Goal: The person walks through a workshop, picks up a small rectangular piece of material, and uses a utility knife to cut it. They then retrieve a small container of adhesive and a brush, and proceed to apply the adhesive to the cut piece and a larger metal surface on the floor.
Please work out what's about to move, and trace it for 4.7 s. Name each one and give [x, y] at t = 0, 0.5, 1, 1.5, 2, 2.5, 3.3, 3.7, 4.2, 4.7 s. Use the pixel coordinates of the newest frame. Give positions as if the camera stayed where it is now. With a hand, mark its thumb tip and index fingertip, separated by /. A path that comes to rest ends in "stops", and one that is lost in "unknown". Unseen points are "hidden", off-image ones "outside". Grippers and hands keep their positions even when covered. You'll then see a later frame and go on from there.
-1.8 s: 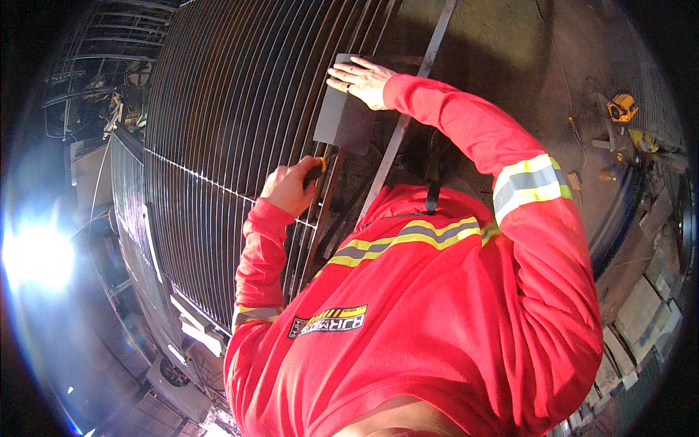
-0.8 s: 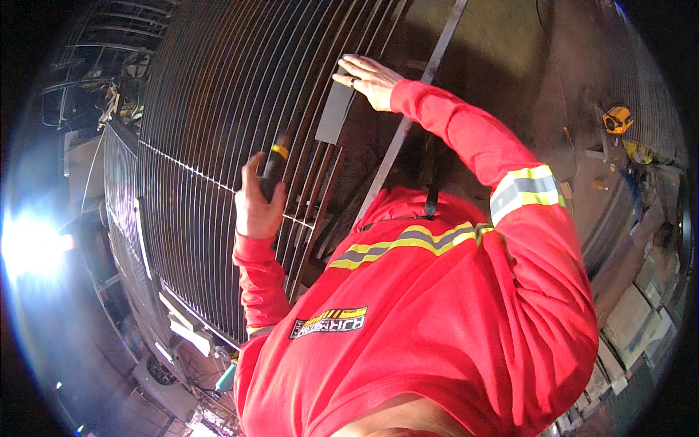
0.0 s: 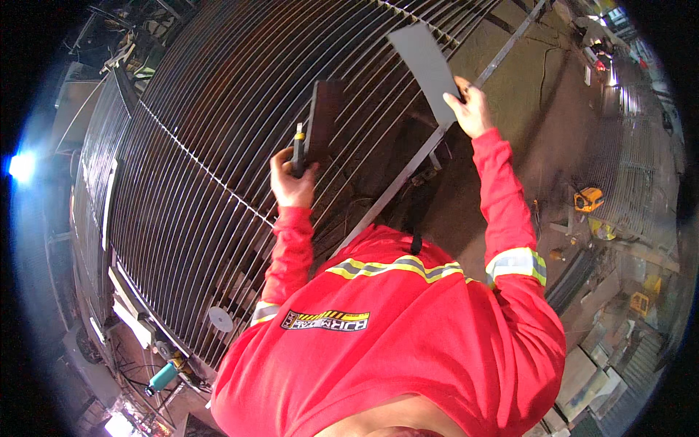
yellow and black utility knife: [298, 149] [250, 148] [331, 124] [322, 111] [347, 148] [347, 146] [349, 144] [349, 142] [347, 147] [342, 155]
grey rectangular sheet strip: [424, 68] [359, 84] stops
small grey sheet piece: [324, 118] [284, 134] [351, 151] [357, 142] [359, 142] [360, 145] stops
left hand: [316, 166]/[293, 149] [258, 167]/[230, 146] [326, 140]/[321, 103] [324, 129]/[318, 110] [338, 166]/[346, 144] [339, 164]/[350, 143] [338, 159]/[349, 141] [339, 151]/[346, 139] [340, 157]/[346, 143] [335, 166]/[339, 151]
right hand: [443, 97]/[443, 82] [384, 84]/[384, 66] [380, 162]/[375, 142] [374, 167]/[368, 148] [370, 168]/[372, 160] [366, 167]/[365, 156] stops

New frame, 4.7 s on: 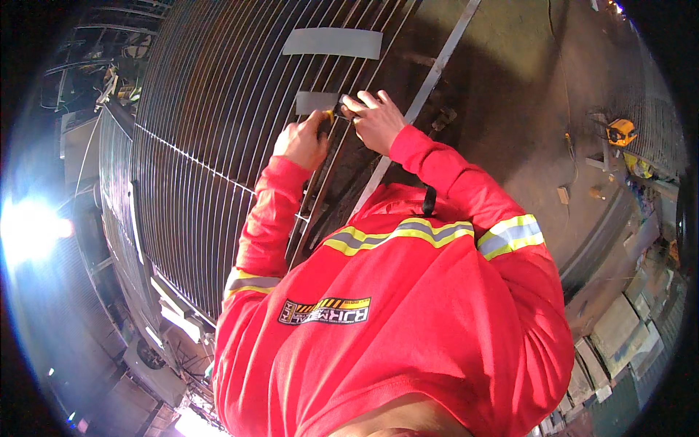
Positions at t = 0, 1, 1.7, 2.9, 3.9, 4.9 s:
yellow and black utility knife: [327, 120] [287, 147] [299, 143] [597, 16] hidden hidden
grey rectangular sheet strip: [333, 43] [333, 43] [316, 28] [622, 105] hidden hidden
small grey sheet piece: [346, 110] [391, 74] hidden hidden hidden hidden
small grey sheet offcut: [312, 102] [306, 149] hidden hidden hidden hidden
left hand: [321, 133]/[323, 117] [304, 161]/[289, 152] [314, 152]/[296, 152] [591, 17]/[590, 19] unknown
right hand: [359, 127]/[352, 114] [384, 86]/[377, 60] [342, 35]/[340, 25] [619, 100]/[616, 102] unknown

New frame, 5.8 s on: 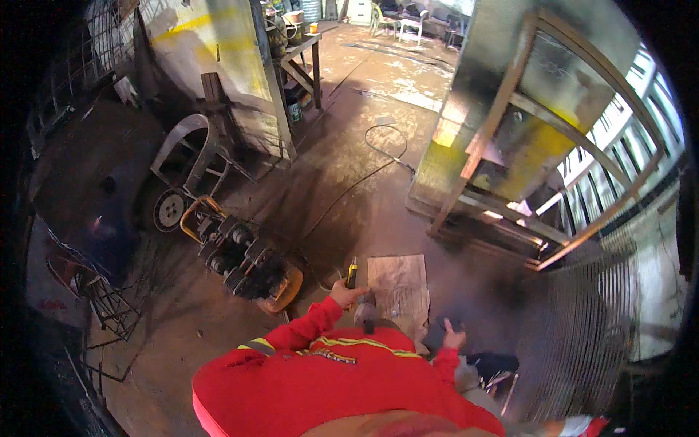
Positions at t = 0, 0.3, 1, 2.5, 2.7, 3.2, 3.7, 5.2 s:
yellow and black utility knife: [352, 274] [345, 147] [328, 48] [301, 39] [305, 33] stops
grey rectangular sheet strip: [439, 333] [355, 138] [343, 56] hidden [314, 34] stops
small grey sheet piece: hidden [368, 154] [367, 45] [326, 35] [322, 32] [321, 29] [317, 30] [316, 34]
left hand: [369, 291]/[362, 288] [358, 152]/[354, 154] [334, 52]/[331, 52] [302, 42]/[297, 41] [319, 31]/[316, 32] [325, 30]/[323, 29] [317, 31]/[317, 29] [314, 34]/[311, 32]
right hand: [448, 322]/[460, 321] [363, 156]/[365, 148] [374, 42]/[375, 41] [331, 35]/[328, 34] [326, 33]/[324, 32] [328, 34]/[323, 28] [319, 37]/[317, 30] [314, 36]/[311, 32]

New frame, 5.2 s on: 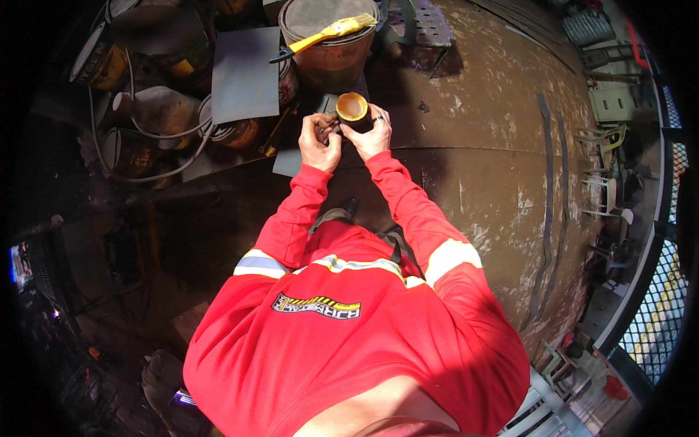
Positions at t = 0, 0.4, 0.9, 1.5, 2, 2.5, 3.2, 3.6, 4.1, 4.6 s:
small grey sheet piece: [360, 125] [358, 124] [359, 125] [429, 185] [449, 236] [462, 338] [523, 351] [565, 331] [592, 306] [569, 313]
small orange adhesive cup: [352, 108] [352, 108] [355, 110] [434, 183] [457, 240] [479, 344] [536, 353] [577, 330] [601, 305] [572, 313]
yellow paintbrush: [324, 36] [324, 36] [324, 36] [367, 68] [363, 87] [454, 225] [544, 260] [570, 231] [589, 214] [562, 255]
left hand: [332, 131]/[325, 122] [331, 133]/[321, 124] [320, 133]/[316, 126] [334, 90]/[329, 80] [341, 128]/[329, 109] [436, 232]/[435, 227] [550, 252]/[547, 252] [575, 224]/[573, 229] [587, 222]/[586, 221] [560, 254]/[559, 255]
right hand: [345, 127]/[364, 105] [343, 124]/[364, 106] [343, 123]/[365, 106] [416, 183]/[441, 172] [439, 224]/[465, 216] [460, 326]/[475, 330] [526, 345]/[528, 351] [569, 323]/[569, 328] [593, 301]/[594, 306] [570, 311]/[569, 316]

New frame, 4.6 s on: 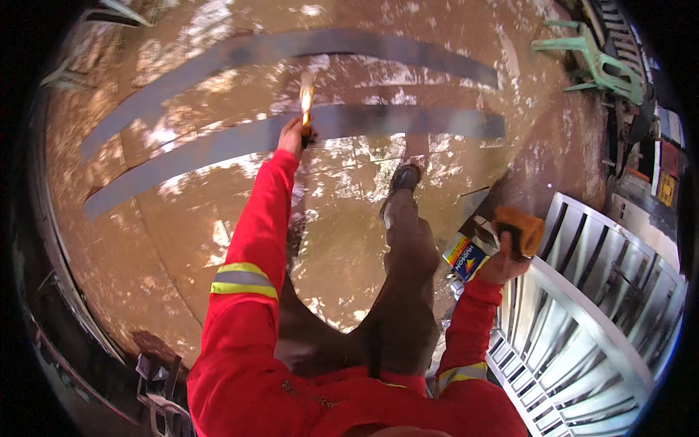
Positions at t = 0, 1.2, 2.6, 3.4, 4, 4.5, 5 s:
small grey sheet piece: [510, 239] [495, 168] [441, 142] [383, 71] [359, 84] [396, 122] [422, 194]
small orange adhesive cup: [521, 231] [499, 163] [447, 134] [382, 61] [359, 74] [403, 117] [431, 195]
yellow paintbrush: [306, 104] [367, 16] [274, 17] [175, 151] [190, 124] [174, 113] [370, 108]
long grey metal strip: [278, 132] [278, 132] [278, 132] [194, 148] [200, 131] [258, 109] [328, 80]
left hand: [301, 124]/[308, 118] [370, 28]/[367, 29] [265, 33]/[260, 29] [181, 160]/[179, 159] [197, 132]/[195, 129] [182, 121]/[183, 120] [351, 110]/[353, 103]
right hand: [505, 233]/[528, 223] [493, 163]/[503, 165] [435, 134]/[449, 131] [378, 72]/[388, 71] [352, 82]/[372, 75] [391, 120]/[403, 119] [422, 191]/[436, 194]

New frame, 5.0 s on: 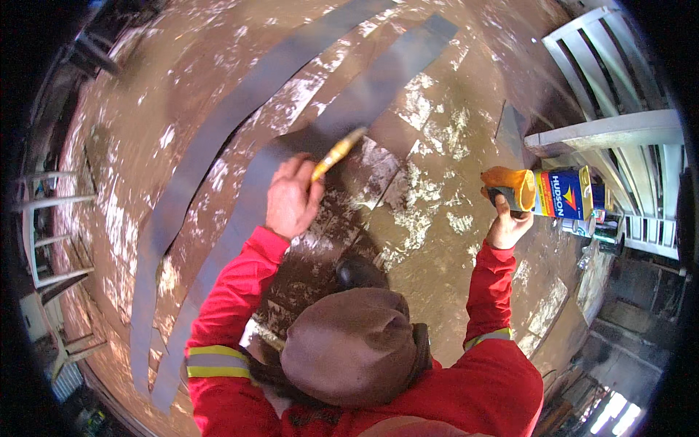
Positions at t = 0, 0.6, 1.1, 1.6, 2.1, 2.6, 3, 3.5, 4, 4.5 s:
small grey sheet piece: [502, 199] [486, 191] [489, 188] [431, 166] [118, 256] [84, 405] [121, 419] outside [151, 433] [164, 422]
small orange adhesive cup: [513, 188] [493, 182] [494, 178] [431, 151] [105, 250] hidden [112, 417] outside [153, 436] [164, 425]
yellow paintbrush: [336, 154] [311, 152] [309, 129] [205, 216] [187, 435] outside outside hidden outside outside
long grey metal strip: [268, 169] [282, 169] [272, 160] [230, 247] [171, 406] stops
left hand: [317, 181]/[312, 171] [309, 171]/[304, 169] [308, 148]/[302, 147] [209, 238]/[208, 232] outside outside outside unknown
right hand: [501, 195]/[516, 180] [482, 189]/[497, 176] [484, 186]/[497, 174] [419, 164]/[430, 145] [114, 270]/[107, 235] unknown

